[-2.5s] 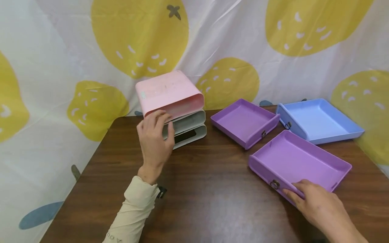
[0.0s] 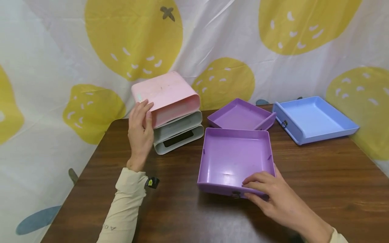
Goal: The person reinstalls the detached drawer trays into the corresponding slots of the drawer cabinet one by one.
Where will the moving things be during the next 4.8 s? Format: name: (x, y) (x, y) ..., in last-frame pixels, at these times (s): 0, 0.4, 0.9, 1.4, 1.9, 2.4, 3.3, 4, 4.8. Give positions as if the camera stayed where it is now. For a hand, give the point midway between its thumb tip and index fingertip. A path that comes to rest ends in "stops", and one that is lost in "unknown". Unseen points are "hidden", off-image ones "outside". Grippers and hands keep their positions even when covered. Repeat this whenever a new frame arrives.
purple drawer tray: (236, 161) (227, 163) (218, 163) (211, 168) (206, 168) (201, 169) (197, 165) (195, 162) (192, 161)
right hand: (242, 191) (235, 190) (229, 190) (224, 193) (220, 190) (216, 188) (212, 183) (210, 181) (207, 178)

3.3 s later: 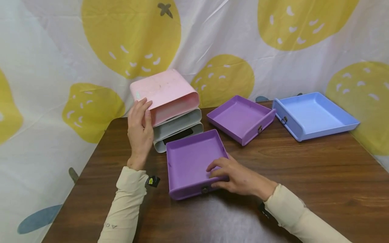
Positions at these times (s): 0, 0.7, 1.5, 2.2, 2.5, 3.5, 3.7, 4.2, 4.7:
purple drawer tray: (196, 163) (194, 161) (191, 159) (191, 158) (190, 158) stops
right hand: (212, 181) (210, 179) (207, 176) (207, 176) (207, 175) (206, 172) (206, 171) (206, 171) (206, 168)

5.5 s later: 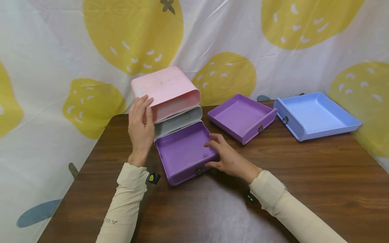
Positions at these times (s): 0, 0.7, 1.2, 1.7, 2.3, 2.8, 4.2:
purple drawer tray: (187, 151) (188, 151) (189, 150) (188, 150) (188, 150) (187, 148) (184, 144)
right hand: (206, 153) (211, 147) (213, 147) (213, 147) (212, 146) (211, 145) (206, 138)

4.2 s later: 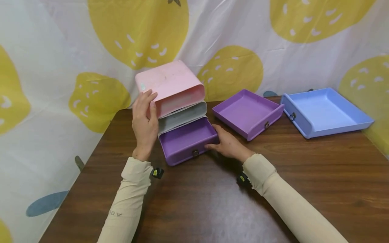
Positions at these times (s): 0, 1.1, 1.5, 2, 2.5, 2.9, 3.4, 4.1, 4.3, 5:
purple drawer tray: (188, 140) (187, 137) (186, 136) (186, 136) (186, 135) (185, 134) (185, 133) (185, 132) stops
right hand: (210, 134) (210, 130) (209, 128) (208, 127) (207, 126) (206, 124) (205, 123) (206, 122) stops

